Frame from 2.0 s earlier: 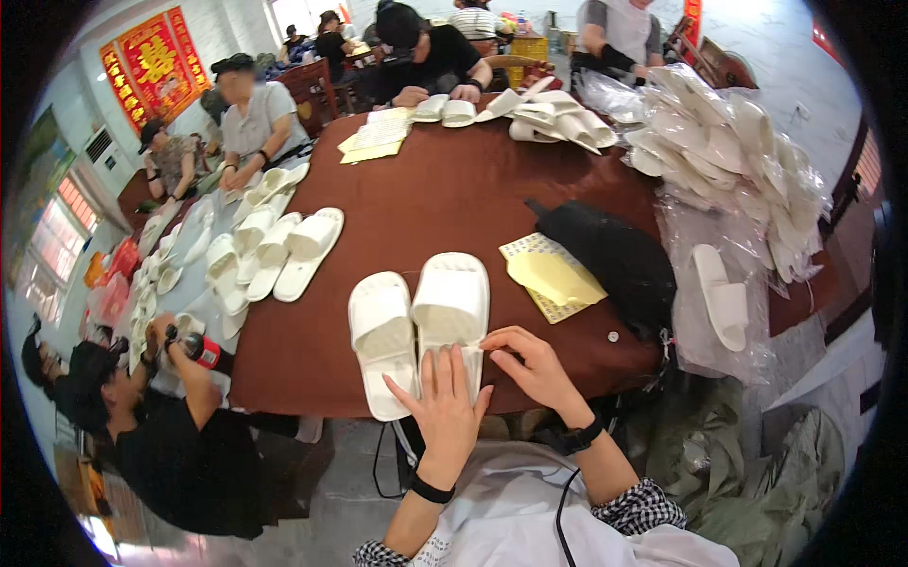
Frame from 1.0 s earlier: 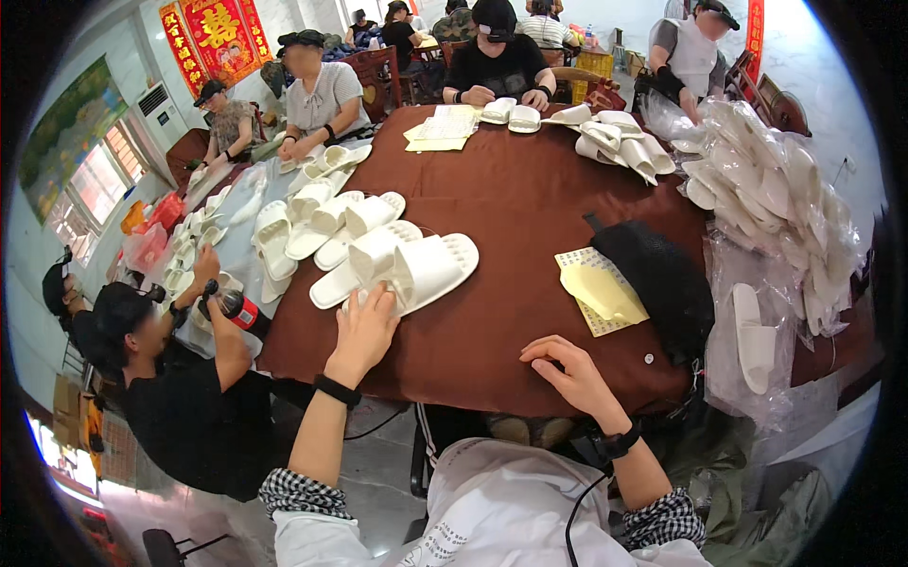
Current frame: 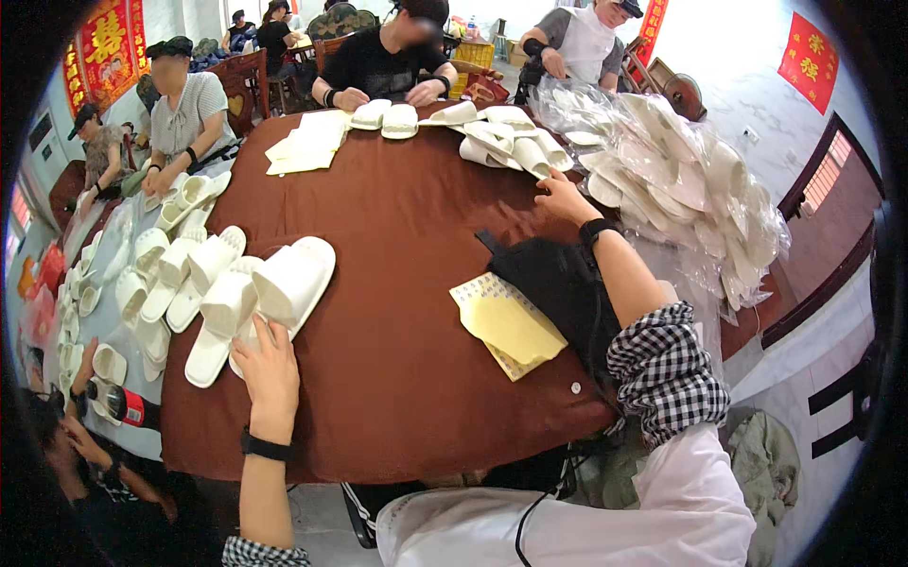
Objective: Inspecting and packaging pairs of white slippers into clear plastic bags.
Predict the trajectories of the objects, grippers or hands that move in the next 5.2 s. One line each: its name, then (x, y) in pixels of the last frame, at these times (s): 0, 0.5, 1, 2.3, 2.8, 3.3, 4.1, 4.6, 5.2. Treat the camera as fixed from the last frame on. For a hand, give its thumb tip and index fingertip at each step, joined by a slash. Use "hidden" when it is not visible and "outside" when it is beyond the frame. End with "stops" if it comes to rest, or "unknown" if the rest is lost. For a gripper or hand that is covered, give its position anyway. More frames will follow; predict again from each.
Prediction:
white slipper (left foot): (535, 157) (514, 185) (395, 423) (396, 426) (381, 440) (370, 433) (378, 397) (388, 411) (383, 411)
white slipper (right foot): (492, 147) (477, 144) (312, 328) (326, 375) (402, 370) (439, 389) (457, 392) stops
left hand: (282, 344)/(266, 321) (285, 340)/(271, 315) (368, 447)/(324, 387) (423, 457)/(399, 421) (373, 473)/(393, 446) (396, 462)/(351, 424) (432, 456)/(416, 414) (467, 474)/(464, 432) (473, 461)/(476, 437)
right hand: (534, 200)/(536, 187) (488, 147)/(480, 144) (396, 337)/(330, 302) (355, 384)/(349, 375) (415, 419)/(410, 393) (412, 456)/(420, 401) (476, 441)/(471, 412) (490, 457)/(488, 432) (487, 435)/(493, 429)

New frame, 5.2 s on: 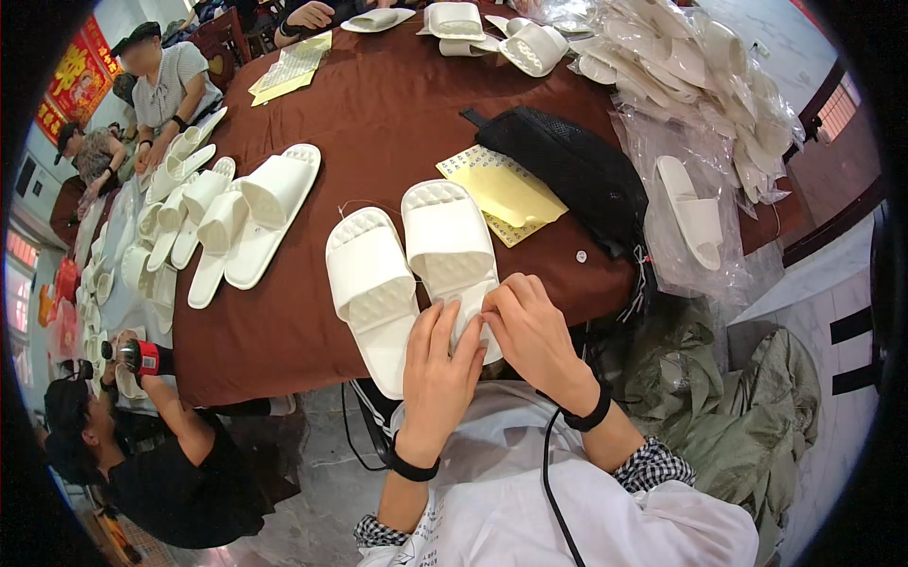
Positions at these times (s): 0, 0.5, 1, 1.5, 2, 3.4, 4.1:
right hand: (489, 316)/(494, 309) (494, 317)/(495, 309) (492, 316)/(495, 306) (493, 318)/(497, 308) (492, 321)/(497, 311) (534, 196)/(538, 193) (506, 216)/(504, 208)

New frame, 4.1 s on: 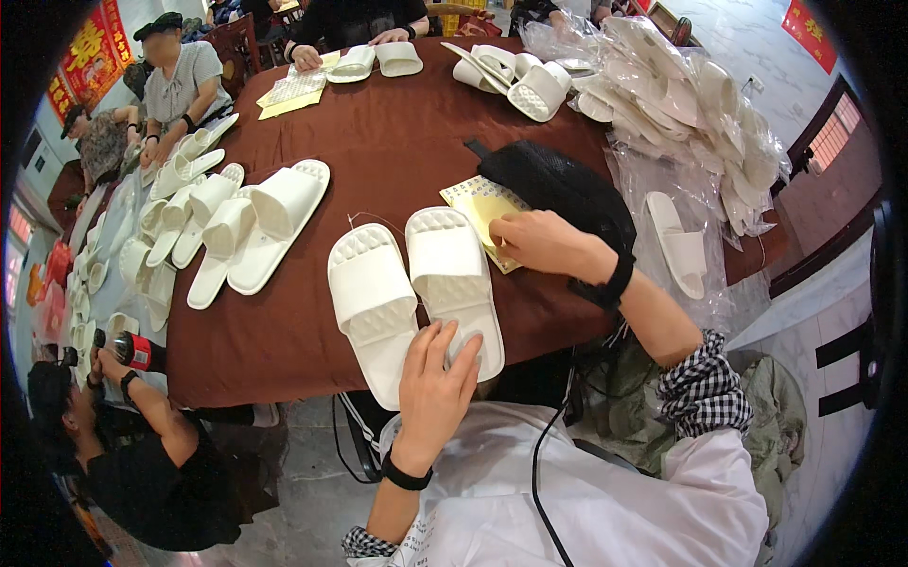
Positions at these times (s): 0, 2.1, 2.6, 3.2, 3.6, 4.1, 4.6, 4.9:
small round size sticker: hidden hidden (472, 183) (478, 266) (473, 312) (470, 314) (472, 317) hidden
left hand: (471, 365)/(478, 338) (473, 366)/(481, 338) (474, 367)/(480, 337) (485, 377)/(474, 338) (488, 377)/(476, 337) (488, 378)/(465, 334) (498, 379)/(468, 320) (499, 374)/(468, 318)
right hand: (504, 243)/(503, 236) (483, 192)/(483, 188) (480, 189)/(483, 183) (484, 268)/(486, 259) (480, 314)/(486, 308) (477, 318)/(487, 311) (501, 340)/(485, 323) (502, 340)/(485, 321)

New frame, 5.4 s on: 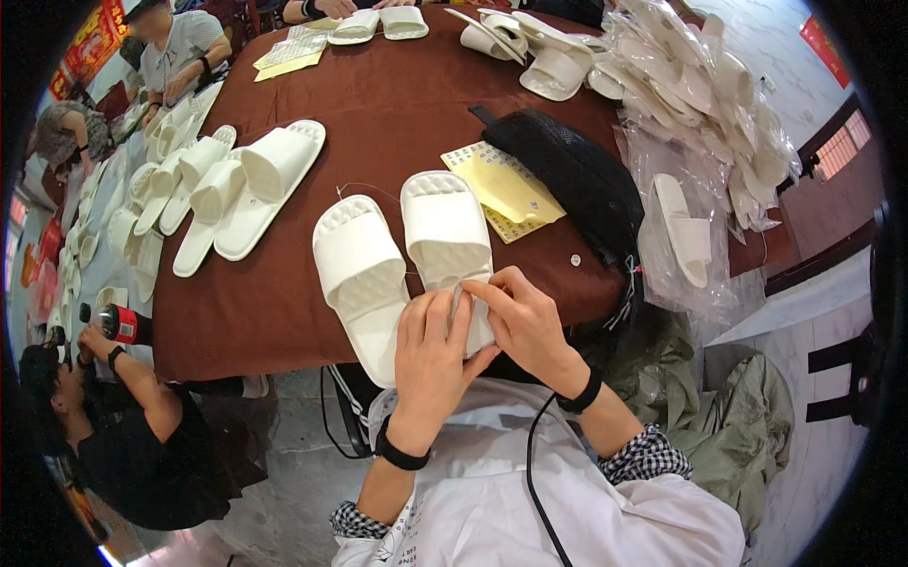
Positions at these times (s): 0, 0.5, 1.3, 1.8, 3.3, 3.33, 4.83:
left hand: (491, 349)/(466, 295) (486, 350)/(466, 300) (485, 353)/(465, 288) (488, 346)/(462, 286) (487, 342)/(471, 295) (486, 341)/(470, 294) (467, 370)/(457, 313)
right hand: (492, 306)/(472, 283) (493, 305)/(473, 282) (488, 313)/(470, 287) (491, 318)/(477, 293) (503, 308)/(475, 279) (502, 307)/(474, 278) (540, 294)/(526, 280)

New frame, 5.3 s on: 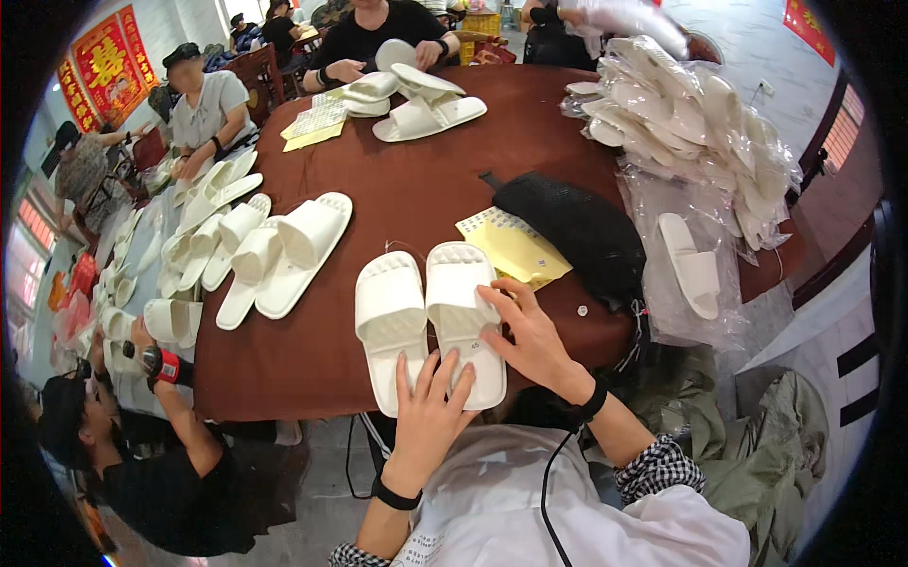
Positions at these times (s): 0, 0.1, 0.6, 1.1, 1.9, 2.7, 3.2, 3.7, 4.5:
white slipper (left foot): (393, 326) (391, 326) (390, 325) (386, 320) (212, 215) (213, 254) stops
white slipper (right foot): (465, 320) (464, 321) (461, 324) (458, 317) (265, 232) (276, 246) stops
bundle of clear plastic bags: hidden hidden (568, 26) (568, 26) (568, 26) (483, 152) (484, 149) (497, 143) (471, 128)
left hand: (470, 412)/(467, 369) (472, 416)/(463, 370) (466, 367)/(456, 320) (459, 349)/(432, 308) (242, 259)/(230, 228) (414, 264)/(408, 247) (409, 238)/(413, 239) (407, 161)/(402, 163) (409, 220)/(411, 220)
right hand: (488, 336)/(483, 290) (489, 339)/(484, 292) (494, 333)/(484, 300) (501, 322)/(496, 292) (490, 329)/(484, 308) (505, 170)/(511, 152) (491, 210)/(480, 148) (501, 249)/(462, 177) (503, 170)/(459, 155)

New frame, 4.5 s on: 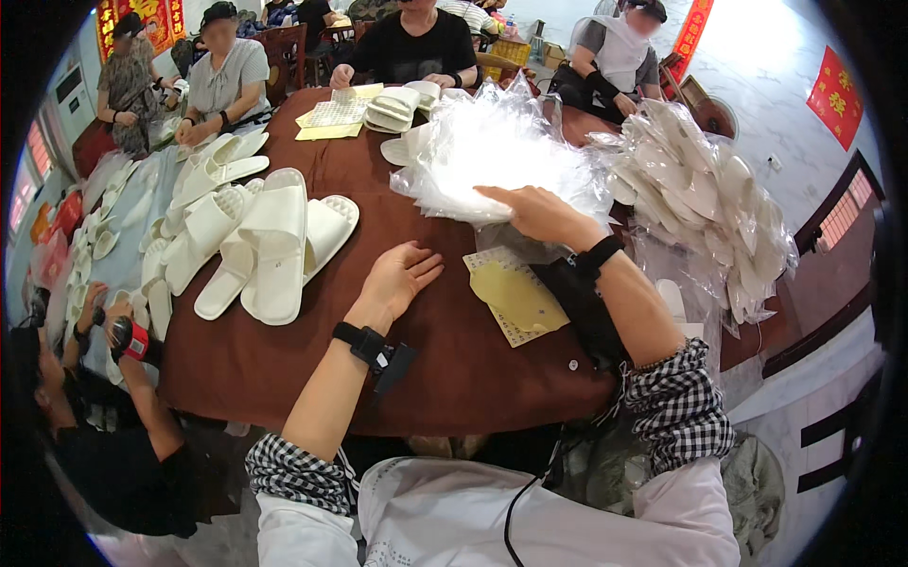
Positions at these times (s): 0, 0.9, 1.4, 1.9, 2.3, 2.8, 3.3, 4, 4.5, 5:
bundle of clear plastic bags: (497, 163) (511, 192) (522, 209) (503, 188) (357, 91) (121, 129) (91, 224) (74, 250) (95, 298) (117, 280)
left hand: (414, 243)/(414, 241) (394, 205)/(439, 219) (471, 243)/(472, 251) (426, 220)/(434, 208) (265, 141)/(272, 129) (65, 216)/(69, 215) (79, 307)/(84, 305) (80, 332)/(74, 326) (101, 360)/(102, 356) (122, 359)/(115, 351)
right hand: (517, 211)/(477, 187) (524, 251)/(484, 224) (490, 298)/(460, 283) (486, 286)/(455, 262) (549, 296)/(525, 281) (537, 322)/(511, 305) (512, 342)/(480, 330) (498, 356)/(454, 342) (495, 366)/(452, 353) (514, 377)/(480, 362)

